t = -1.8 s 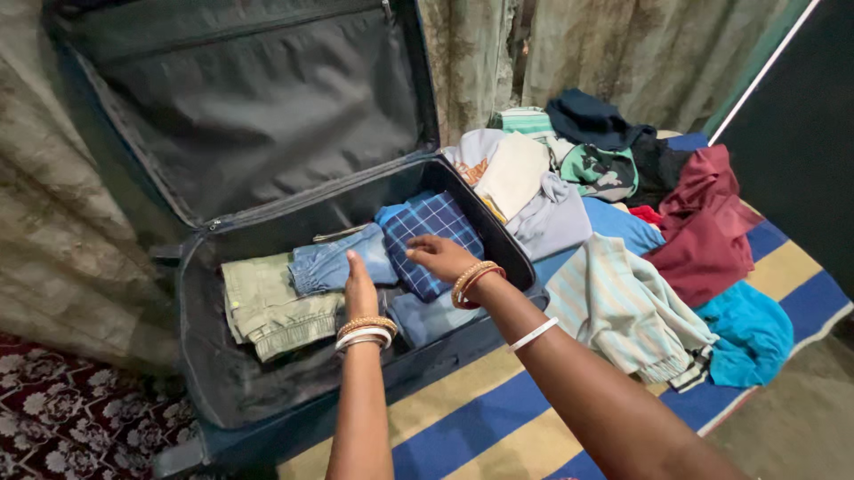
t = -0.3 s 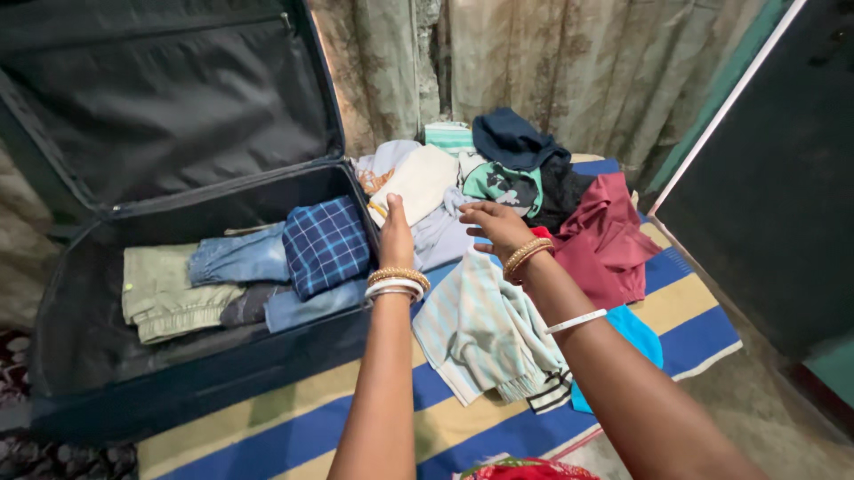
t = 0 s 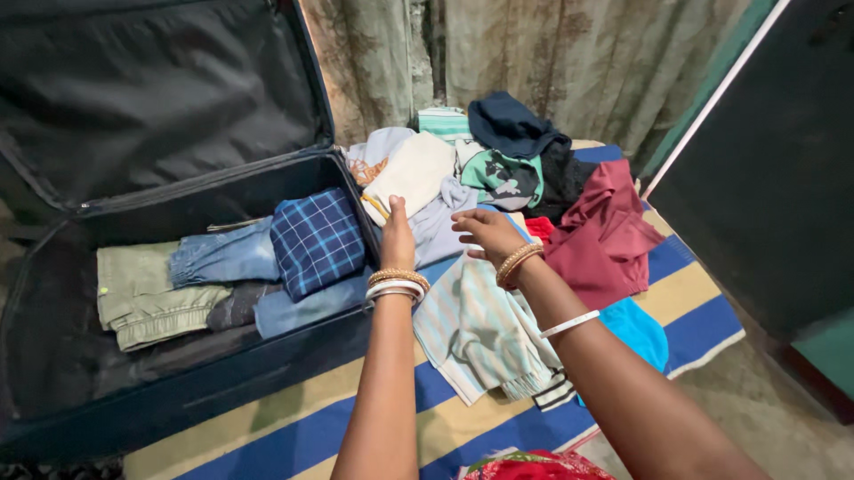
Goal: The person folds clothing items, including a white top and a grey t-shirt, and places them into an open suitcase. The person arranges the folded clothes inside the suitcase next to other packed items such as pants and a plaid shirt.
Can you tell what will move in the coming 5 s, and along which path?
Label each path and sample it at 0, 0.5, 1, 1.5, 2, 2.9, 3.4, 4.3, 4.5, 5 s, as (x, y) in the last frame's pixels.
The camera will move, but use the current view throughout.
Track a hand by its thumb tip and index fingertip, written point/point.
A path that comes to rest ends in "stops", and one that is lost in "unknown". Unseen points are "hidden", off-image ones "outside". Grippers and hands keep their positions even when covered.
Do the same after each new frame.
white top with yellow trim: (412, 173) (412, 173) (412, 173) (428, 165) (434, 174) (466, 182) (494, 173) (484, 228) stops
left hand: (393, 197)/(404, 199) (408, 195)/(390, 191) (396, 216)/(382, 179) (409, 221)/(396, 196) (428, 186)/(424, 177) (390, 199)/(406, 214) (443, 182)/(438, 183) (426, 165)/(421, 151) (422, 162)/(423, 156) (446, 212)/(434, 209)
right hand: (460, 220)/(452, 219) (428, 204)/(423, 207) (403, 208)/(389, 182) (421, 228)/(403, 189) (440, 202)/(433, 178) (515, 153)/(497, 147) (550, 138)/(525, 135) (525, 220)/(505, 185) (523, 182)/(510, 180) (532, 138)/(520, 130)

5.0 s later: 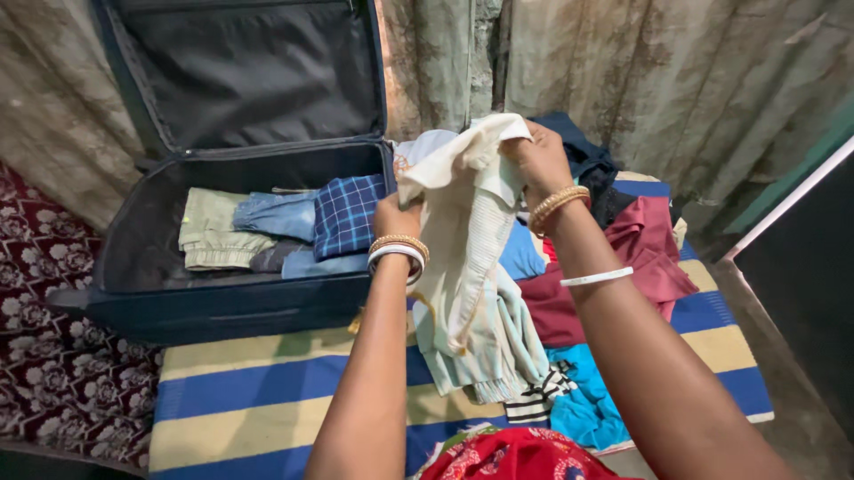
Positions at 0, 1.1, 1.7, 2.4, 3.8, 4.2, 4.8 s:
white top with yellow trim: (464, 220) (487, 239) (480, 218) (478, 214) (464, 232) (464, 222) (471, 216)
left hand: (422, 196)/(416, 192) (439, 174)/(436, 161) (440, 195)/(426, 185) (405, 148)/(377, 143) (407, 164)/(428, 162) (384, 163)/(391, 180) (419, 191)/(413, 161)
right hand: (502, 141)/(493, 132) (463, 202)/(458, 153) (470, 155)/(475, 146) (495, 156)/(486, 144) (482, 173)/(484, 184) (532, 146)/(525, 153) (513, 179)/(524, 162)

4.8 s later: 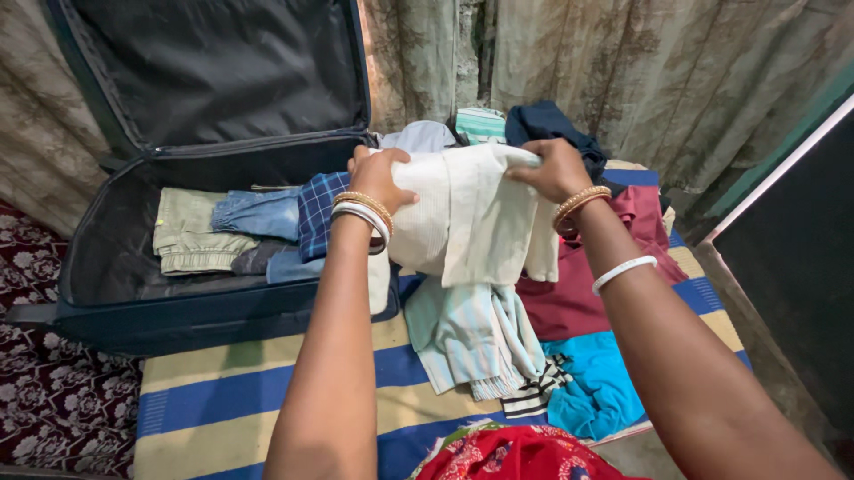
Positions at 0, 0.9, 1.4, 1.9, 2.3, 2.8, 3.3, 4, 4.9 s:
white top with yellow trim: (467, 216) (476, 221) (471, 227) (466, 228) (459, 215) (451, 233) (481, 238) (471, 241) (469, 184)
left hand: (414, 192)/(406, 161) (418, 176)/(405, 158) (429, 168)/(431, 164) (414, 163)/(400, 155) (417, 152)/(400, 146) (406, 153)/(420, 141) (438, 186)/(431, 167) (423, 157)/(432, 146) (484, 155)/(463, 145)
right hand: (510, 177)/(520, 158) (479, 171)/(480, 155) (464, 176)/(468, 155) (443, 180)/(450, 153) (457, 177)/(450, 144) (449, 187)/(439, 160) (472, 168)/(466, 162) (468, 212)/(448, 198) (463, 126)/(459, 124)

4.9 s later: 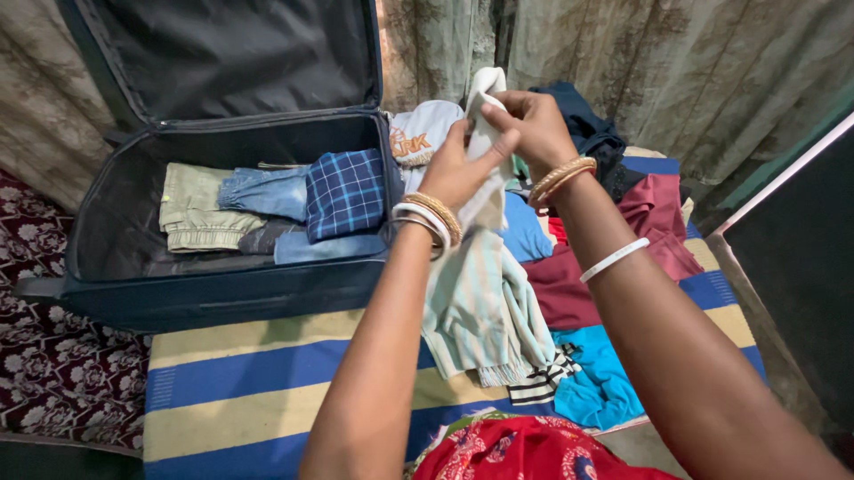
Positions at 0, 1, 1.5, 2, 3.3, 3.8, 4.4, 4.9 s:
white top with yellow trim: (486, 167) (459, 176) (465, 177) (456, 160) (479, 168) (462, 162) (462, 148) (504, 135)
left hand: (504, 137)/(481, 126) (420, 140)/(427, 148) (453, 123)/(448, 107) (449, 118)/(478, 106) (461, 135)/(434, 91) (431, 122)/(432, 116) (451, 110)/(442, 107) (442, 99)/(473, 96)
right hand: (482, 106)/(478, 103) (496, 129)/(488, 132) (466, 146)/(453, 115) (472, 128)/(457, 113) (516, 104)/(506, 98) (500, 133)/(494, 123) (480, 133)/(487, 119) (510, 118)/(500, 114)

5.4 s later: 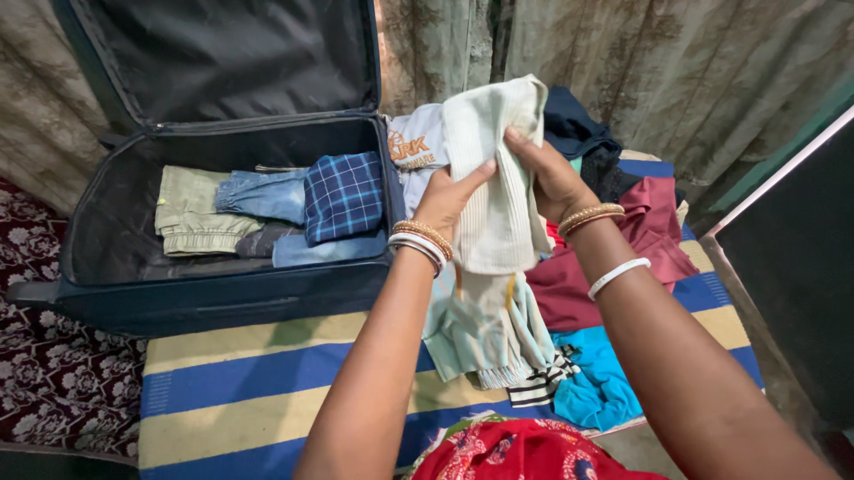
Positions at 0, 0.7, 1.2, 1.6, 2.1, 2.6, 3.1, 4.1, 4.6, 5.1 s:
white top with yellow trim: (492, 180) (477, 192) (468, 177) (442, 153) (433, 137) (440, 139) (465, 145) (391, 172) (407, 182) (342, 180)
left hand: (488, 165)/(492, 162) (470, 158)/(481, 155) (455, 154)/(454, 144) (444, 155)/(445, 162) (426, 142)/(428, 134) (432, 151)/(422, 129) (462, 161)/(463, 141) (382, 169)/(380, 158) (399, 178)/(405, 168) (336, 179)/(341, 171)
right hand: (511, 134)/(488, 133) (473, 135)/(495, 98) (474, 167)/(475, 157) (503, 133)/(527, 119) (485, 148)/(465, 148) (478, 165)/(473, 154) (473, 147)/(499, 129) (417, 168)/(447, 156) (419, 176)/(415, 179) (353, 184)/(362, 185)

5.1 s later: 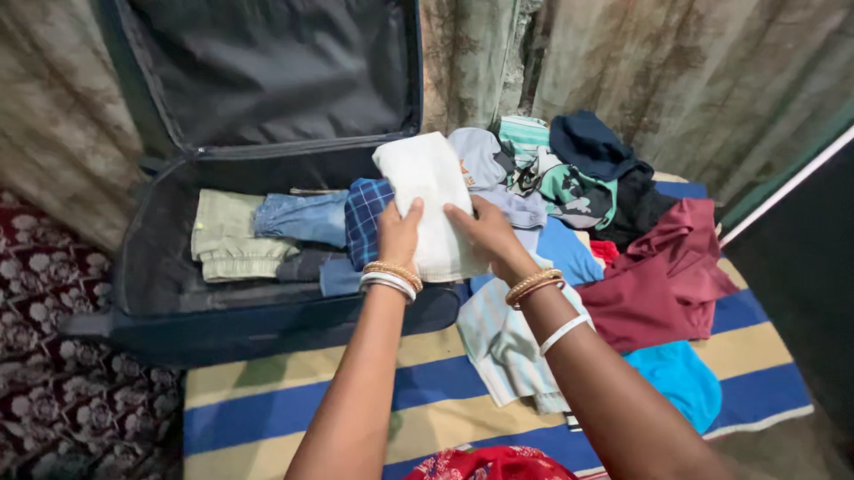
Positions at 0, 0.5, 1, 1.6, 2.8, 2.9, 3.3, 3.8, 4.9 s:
white top with yellow trim: (431, 204) (308, 213) (287, 229) (296, 226) (293, 219) stops
left hand: (420, 202)/(421, 194) (299, 205)/(310, 200) (279, 221)/(289, 218) (286, 221)/(295, 217) (290, 215)/(284, 196) (291, 216)/(286, 199) (272, 187)/(285, 205) (245, 169)/(267, 190) (435, 178)/(445, 193)
right hand: (449, 208)/(449, 208) (306, 224)/(323, 218) (280, 232)/(297, 232) (293, 222)/(307, 223) (289, 217)/(300, 195) (291, 219)/(302, 198) (296, 219)/(313, 207) (289, 190)/(305, 182) (490, 194)/(485, 186)

